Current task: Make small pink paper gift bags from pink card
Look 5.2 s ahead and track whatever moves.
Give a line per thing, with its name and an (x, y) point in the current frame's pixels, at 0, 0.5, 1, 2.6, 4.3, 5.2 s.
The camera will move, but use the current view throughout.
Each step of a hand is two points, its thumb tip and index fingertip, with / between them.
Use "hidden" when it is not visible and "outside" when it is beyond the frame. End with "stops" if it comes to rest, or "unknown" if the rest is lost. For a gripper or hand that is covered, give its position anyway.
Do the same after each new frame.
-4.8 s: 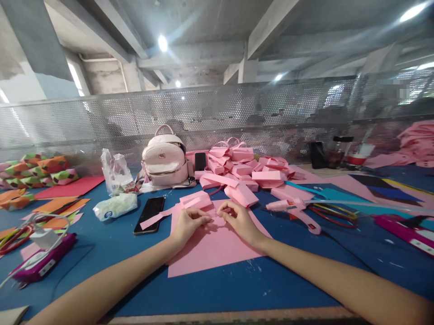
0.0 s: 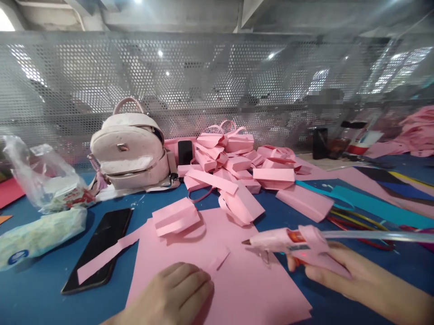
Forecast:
pink hot glue gun: (297, 245) (259, 250) hidden (247, 248) (316, 226) (315, 228)
small folded pink paper strip: (219, 259) (214, 256) (212, 257) (206, 263) (208, 272) (216, 270)
left hand: (204, 310)/(216, 284) (200, 288)/(211, 279) (201, 290)/(211, 284) (199, 294)/(210, 288) (191, 283)/(200, 286) (191, 295)/(205, 295)
right hand: (300, 263)/(290, 257) (268, 274)/(258, 262) unknown

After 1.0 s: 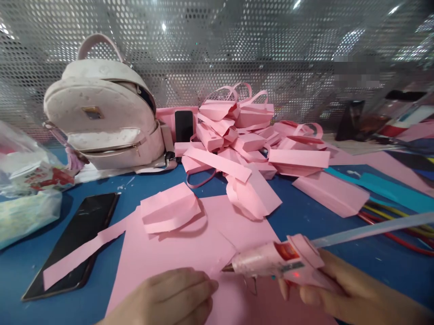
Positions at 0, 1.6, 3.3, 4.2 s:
pink hot glue gun: hidden (271, 261) (359, 229) (358, 231)
small folded pink paper strip: (218, 270) (210, 280) (212, 291) (223, 287)
left hand: (202, 317)/(214, 301) outside/(214, 315) (188, 305)/(201, 313) (188, 320)/(206, 321)

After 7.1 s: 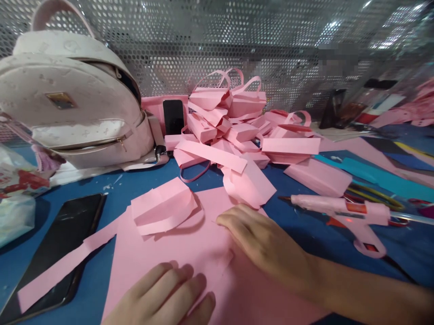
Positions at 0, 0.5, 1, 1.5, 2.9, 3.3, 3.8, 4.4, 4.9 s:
small folded pink paper strip: (221, 264) (220, 269) (216, 282) (215, 279) stops
tiny thin pink paper band: (224, 226) (229, 237) (222, 272) (218, 273) (218, 276) (219, 276) (218, 275) hidden hidden
left hand: (195, 302)/(211, 297) (192, 314)/(212, 298) (194, 317)/(211, 296) (195, 299)/(212, 284) (192, 294)/(212, 285) (190, 298)/(212, 286) (190, 298)/(212, 286) (192, 303)/(213, 288) (194, 301)/(213, 286)
right hand: (236, 225)/(219, 229) (250, 235)/(237, 242) (220, 270)/(222, 275) (220, 267)/(224, 282) (224, 267)/(228, 285) (225, 268)/(229, 285) (219, 266)/(227, 281) (214, 270)/(225, 282) (214, 267)/(226, 279)

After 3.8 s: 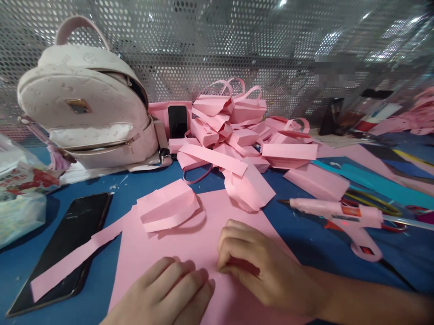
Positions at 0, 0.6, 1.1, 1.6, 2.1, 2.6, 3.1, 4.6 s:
left hand: (192, 291)/(213, 282) (194, 296)/(214, 283) (196, 294)/(214, 282) (199, 296)/(214, 282) (197, 300)/(213, 283) (203, 316)/(212, 282) (200, 309)/(213, 283) (195, 297)/(212, 283)

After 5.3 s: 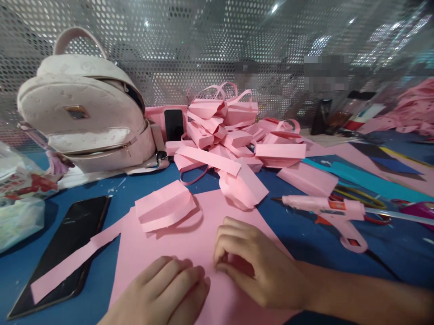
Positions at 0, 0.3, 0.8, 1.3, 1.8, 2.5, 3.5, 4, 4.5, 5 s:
small folded pink paper strip: (213, 271) (213, 270) (212, 272) (210, 277) (211, 274) (212, 274) (216, 272) (211, 281) (207, 269) (207, 269)
left hand: (197, 302)/(208, 280) (195, 302)/(207, 280) (193, 295)/(208, 280) (193, 296)/(208, 281) (193, 295)/(208, 280) (191, 290)/(209, 280) (193, 286)/(195, 267) (191, 281)/(192, 275) (185, 271)/(186, 278) (180, 272)/(184, 278)
right hand: (217, 262)/(222, 271) (219, 259)/(224, 268) (217, 263)/(222, 273) (213, 268)/(220, 280) (216, 267)/(222, 276) (218, 271)/(224, 279) (221, 273)/(227, 264) (219, 291)/(227, 280) (218, 271)/(221, 267) (222, 264)/(218, 266)

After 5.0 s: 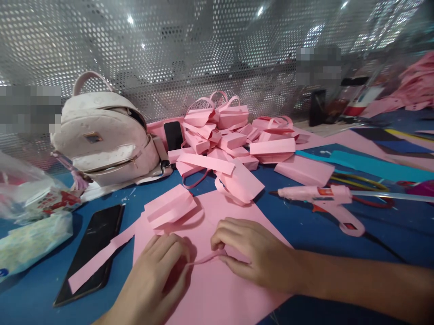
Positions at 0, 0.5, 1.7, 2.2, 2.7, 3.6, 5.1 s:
pink hot glue gun: (321, 196) (321, 196) (321, 196) (320, 196) (329, 222) (218, 242) (226, 237)
small folded pink paper strip: (207, 258) (210, 262) (211, 259) (210, 262) (198, 258) (194, 255) (189, 255)
left hand: (185, 262)/(188, 268) (183, 265)/(193, 270) (179, 285)/(209, 288) (181, 291)/(202, 278) (169, 272)/(187, 275) (178, 288)/(183, 294) (178, 275)/(183, 286)
right hand: (221, 253)/(217, 255) (230, 253)/(224, 255) (342, 247)/(362, 269) (323, 219)/(321, 208) (320, 233)/(315, 234) (226, 262)/(221, 238) (233, 250)/(233, 241)

